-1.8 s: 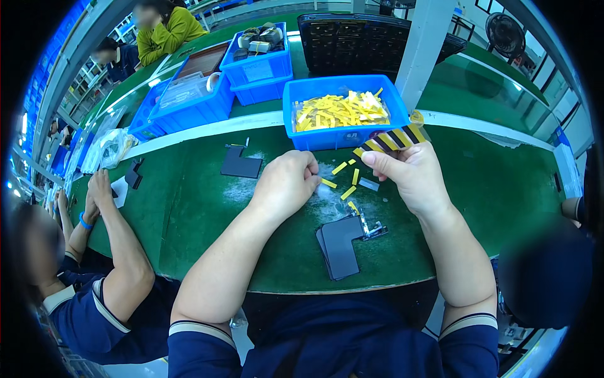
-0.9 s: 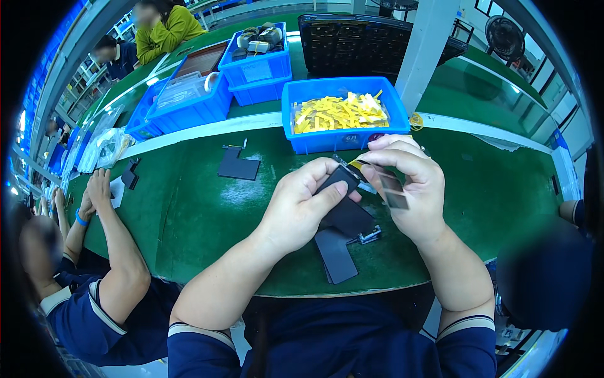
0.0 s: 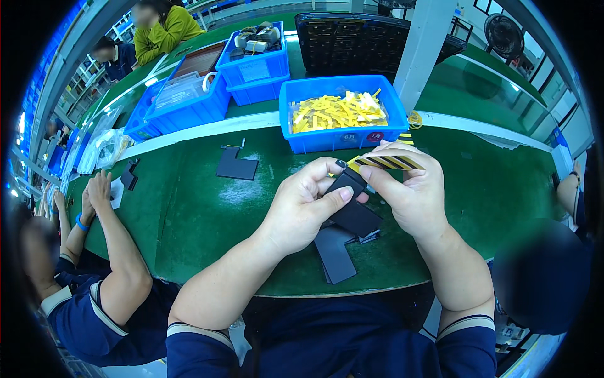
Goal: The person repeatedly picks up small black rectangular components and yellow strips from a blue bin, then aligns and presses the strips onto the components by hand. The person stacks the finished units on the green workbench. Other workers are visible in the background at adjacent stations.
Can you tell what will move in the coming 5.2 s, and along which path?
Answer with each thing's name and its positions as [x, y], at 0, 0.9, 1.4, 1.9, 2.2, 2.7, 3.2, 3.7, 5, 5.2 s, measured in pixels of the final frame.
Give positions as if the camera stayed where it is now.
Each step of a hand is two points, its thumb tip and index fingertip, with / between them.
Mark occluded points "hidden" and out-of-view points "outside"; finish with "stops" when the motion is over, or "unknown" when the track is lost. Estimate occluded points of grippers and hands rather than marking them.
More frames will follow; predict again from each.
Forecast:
black L-shaped component: [353, 207] [349, 202] [343, 204] [343, 205] [344, 202] [345, 198] [342, 187] [345, 190] [348, 188] [351, 191]
clear sheet of yellow and black adhesive strips: [385, 163] [376, 183] [350, 194] [345, 192] [361, 167] [397, 121] [350, 135] [364, 152] [350, 144] [353, 145]
left hand: [350, 192]/[352, 175] [347, 190]/[348, 172] [335, 180]/[339, 172] [335, 179]/[339, 175] [337, 181]/[340, 176] [339, 182]/[340, 174] [338, 175]/[332, 162] [347, 193]/[344, 179] [340, 180]/[330, 166] [341, 182]/[330, 168]
right hand: [370, 167]/[364, 158] [355, 185]/[359, 162] [373, 175]/[371, 165] [373, 172]/[370, 164] [368, 176]/[366, 165] [382, 145]/[378, 138] [358, 181]/[357, 159] [361, 189]/[368, 180] [378, 157]/[377, 149] [378, 159]/[378, 156]

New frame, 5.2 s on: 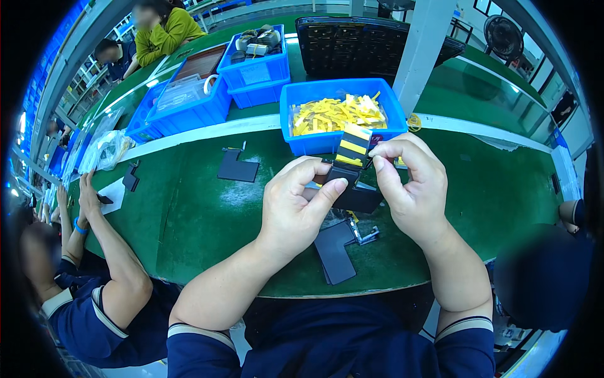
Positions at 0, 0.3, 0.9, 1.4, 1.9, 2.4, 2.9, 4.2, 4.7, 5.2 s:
black L-shaped component: [351, 193] [354, 196] [358, 205] [351, 192] [347, 213] [341, 218] [238, 159] stops
black L-shaped component: [335, 251] [335, 251] [335, 251] [335, 251] [335, 251] [335, 251] [335, 251] [341, 249] [351, 213] [353, 210]
clear sheet of yellow and black adhesive strips: [354, 147] [356, 149] [360, 155] [355, 139] [360, 157] [360, 160] [371, 158] [385, 148] [380, 165] [375, 166]
left hand: [341, 184]/[331, 170] [342, 186]/[338, 175] [345, 191]/[345, 182] [338, 181]/[338, 171] [342, 191]/[347, 178] [340, 191]/[347, 167] [227, 143]/[219, 133] [351, 258]/[339, 214] [349, 191]/[349, 177] [347, 191]/[348, 177]
right hand: [378, 162]/[379, 158] [374, 164]/[381, 161] [372, 182]/[362, 160] [376, 147]/[367, 139] [364, 184]/[352, 156] [362, 181]/[358, 174] [371, 161]/[376, 158] [371, 157]/[370, 138] [368, 171]/[365, 157] [369, 172]/[366, 164]

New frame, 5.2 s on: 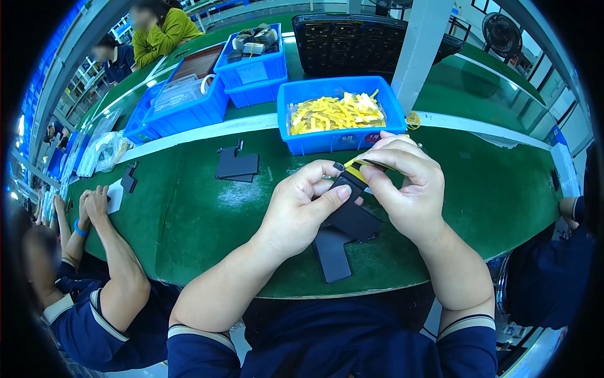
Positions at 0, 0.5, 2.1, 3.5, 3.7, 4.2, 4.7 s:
black L-shaped component: [351, 210] [351, 209] [347, 192] [351, 196] stops
clear sheet of yellow and black adhesive strips: [374, 164] [374, 164] [340, 143] [344, 150] stops
left hand: [345, 190]/[346, 176] [346, 189]/[347, 176] [333, 179]/[329, 168] [340, 187]/[332, 174] [339, 185]/[334, 173] [335, 179]/[332, 170] [335, 181]/[333, 171]
right hand: [368, 170]/[364, 162] [364, 169]/[365, 160] [387, 149]/[384, 133] [380, 157]/[382, 151] [379, 153]/[377, 148] [377, 158]/[372, 146] [372, 164]/[377, 159]

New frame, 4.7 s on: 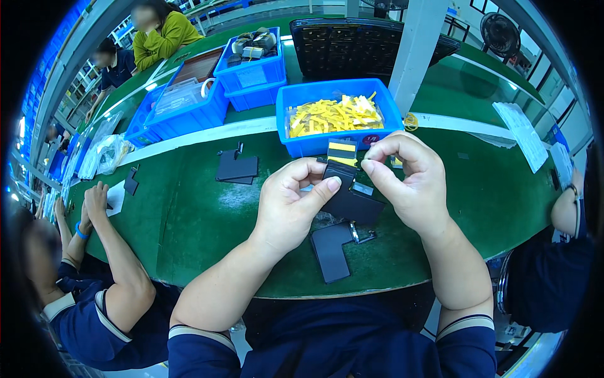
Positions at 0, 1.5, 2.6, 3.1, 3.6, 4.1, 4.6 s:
black L-shaped component: [352, 198] [348, 211] [244, 152] [236, 165] stops
black L-shaped component: [330, 251] [330, 251] [330, 251] [330, 251] [330, 251] [337, 248] [347, 210]
clear sheet of yellow and black adhesive strips: [342, 153] [364, 158] [371, 157] [363, 161] [379, 144] [373, 153] [365, 162]
left hand: [333, 183]/[332, 173] [339, 198]/[338, 188] [230, 132]/[220, 119] [319, 172]/[316, 148] [301, 188]/[297, 174] [347, 251]/[336, 216] [342, 190]/[344, 177]
right hand: [370, 165]/[374, 161] [370, 169]/[359, 151] [370, 162]/[370, 131] [360, 160]/[359, 151] [376, 145]/[375, 132] [364, 163]/[368, 144] [364, 175]/[361, 163]

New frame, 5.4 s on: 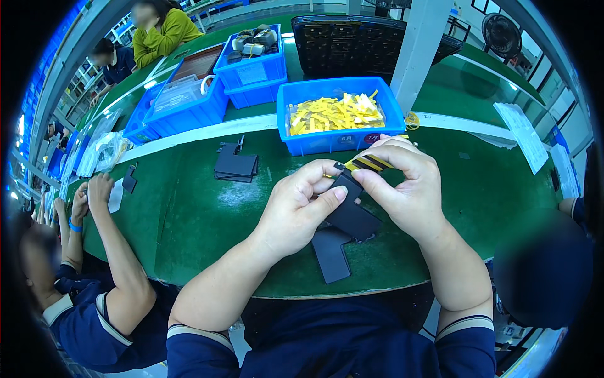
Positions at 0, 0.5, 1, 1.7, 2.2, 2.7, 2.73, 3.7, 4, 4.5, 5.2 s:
black L-shaped component: [350, 211] [350, 206] [340, 211] [346, 191] [348, 192] [350, 197] [350, 197] [354, 205] [349, 195] [348, 195] [352, 204]
clear sheet of yellow and black adhesive strips: [369, 163] [369, 165] [359, 180] [346, 152] [346, 152] [348, 155] [348, 155] [351, 160] [348, 155] [353, 166] [360, 166]
left hand: [339, 193]/[344, 177] [342, 189]/[344, 174] [337, 195]/[340, 188] [330, 178]/[326, 165] [333, 181]/[328, 167] [336, 183]/[332, 170] [335, 183]/[332, 169] [337, 187]/[338, 176] [335, 182]/[329, 171] [341, 196]/[339, 182] [337, 195]/[334, 184]
right hand: [361, 173]/[364, 160] [363, 180]/[357, 158] [379, 172]/[379, 160] [385, 154]/[386, 136] [375, 159]/[377, 149] [374, 164]/[378, 163] [374, 164]/[378, 162] [368, 179]/[364, 159] [358, 182]/[361, 163] [357, 187]/[361, 180] [363, 178]/[347, 145]

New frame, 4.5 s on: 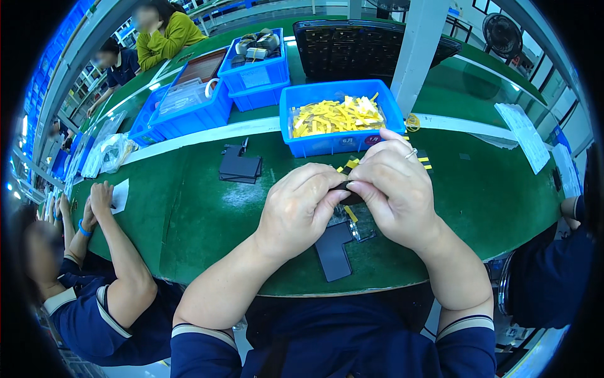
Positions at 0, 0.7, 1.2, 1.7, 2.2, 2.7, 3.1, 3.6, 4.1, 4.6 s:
black L-shaped component: [347, 193] [351, 201] [347, 212] [279, 160] [258, 161] [238, 162] stops
black L-shaped component: [333, 251] [333, 251] [333, 251] [333, 251] [333, 251] [333, 251] [342, 246] [340, 246] [346, 210] [347, 210]
clear sheet of yellow and black adhesive strips: [353, 165] [359, 166] [372, 181] [370, 160] [360, 161] [377, 141] [369, 149] [371, 151] [357, 166] [356, 167]
left hand: [341, 195]/[339, 181] [337, 194]/[334, 183] [347, 208]/[347, 189] [268, 133]/[264, 120] [281, 149]/[271, 133] [309, 184]/[305, 170] [349, 267]/[335, 222] [347, 262]/[334, 220] [344, 192]/[347, 182] [343, 191]/[347, 181]
right hand: [357, 186]/[361, 178] [362, 176]/[347, 145] [368, 199]/[363, 194] [367, 163]/[365, 141] [357, 165]/[353, 159] [375, 145]/[371, 138] [368, 155]/[367, 145] [367, 158]/[368, 149] [361, 171]/[361, 163] [361, 173]/[360, 166]

